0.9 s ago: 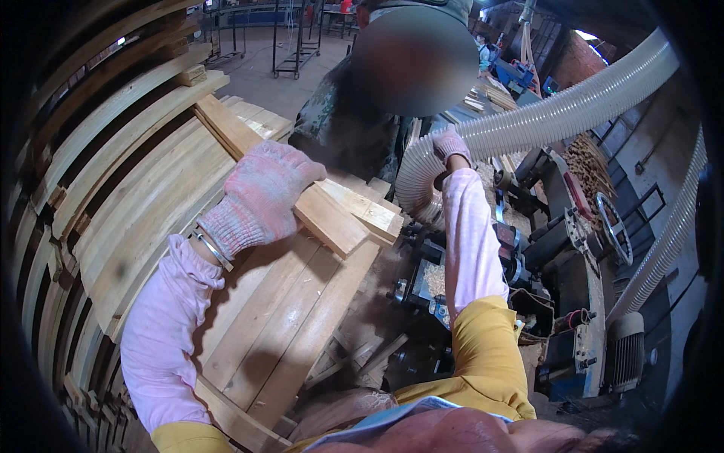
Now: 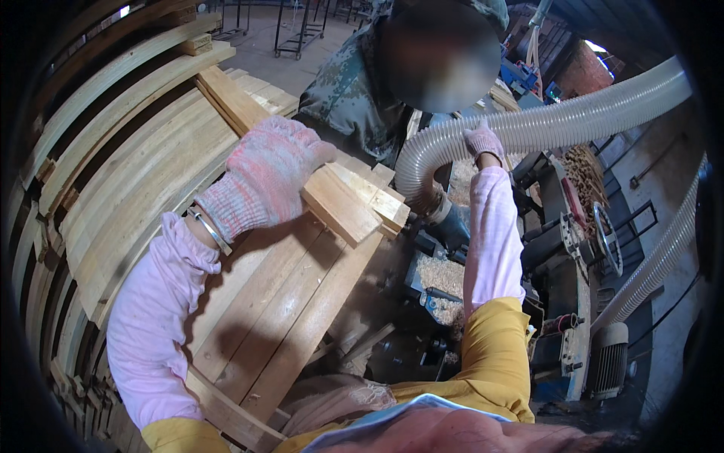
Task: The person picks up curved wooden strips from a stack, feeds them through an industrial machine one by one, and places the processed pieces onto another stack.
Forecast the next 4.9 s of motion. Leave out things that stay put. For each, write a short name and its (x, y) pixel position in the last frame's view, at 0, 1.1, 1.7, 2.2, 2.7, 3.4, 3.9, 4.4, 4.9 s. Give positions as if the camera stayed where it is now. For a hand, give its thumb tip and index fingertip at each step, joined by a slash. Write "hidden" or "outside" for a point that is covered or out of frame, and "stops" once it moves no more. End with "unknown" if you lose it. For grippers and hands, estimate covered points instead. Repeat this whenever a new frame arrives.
curved wooden strip: (277, 153) (298, 153) (295, 149) (293, 149) (302, 152) (251, 156) (314, 291) (364, 328) (440, 432)
left hand: (302, 184)/(328, 154) (309, 192)/(323, 154) (312, 194)/(329, 153) (307, 197)/(325, 153) (291, 182)/(318, 138) (245, 159)/(253, 125) (283, 270)/(314, 255) (365, 352)/(381, 342) (410, 415)/(426, 407)
right hand: (470, 130)/(482, 123) (421, 182)/(429, 183) (421, 204)/(432, 197) (411, 218)/(421, 213) (371, 266)/(381, 262) (332, 293)/(336, 289) (366, 293)/(359, 271) (358, 392)/(394, 362) outside

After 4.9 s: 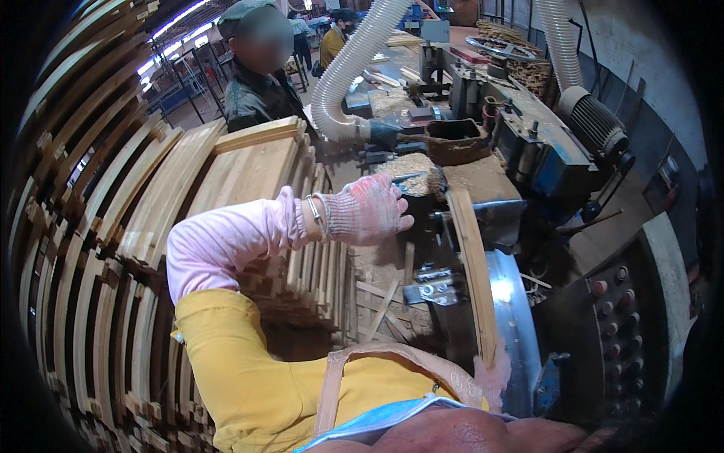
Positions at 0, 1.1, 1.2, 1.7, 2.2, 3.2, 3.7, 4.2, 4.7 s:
curved wooden strip: (475, 272) (510, 325) (506, 338) (499, 291) (496, 285) hidden hidden hidden hidden
curved wooden strip: (175, 181) (181, 173) (184, 166) (210, 193) (437, 293) (502, 312) (504, 299) (503, 290) hidden
curved wooden strip: hidden hidden hidden hidden (163, 197) (163, 197) (256, 191) (369, 148) (511, 373)
left hand: (383, 228)/(396, 218) (177, 189)/(177, 175) (181, 183)/(182, 170) (191, 198)/(212, 164) (448, 308)/(471, 311) (225, 259)/(221, 204) (279, 213)/(269, 179) (301, 11)/(342, 21) (471, 295)/(459, 285)
right hand: (475, 364)/(500, 339) (500, 394)/(522, 380) (498, 420)/(519, 408) (498, 322)/(513, 309) (474, 366)/(494, 340) (500, 385)/(518, 370) (508, 351)/(520, 339) (451, 304)/(474, 260) (497, 437)/(517, 425)

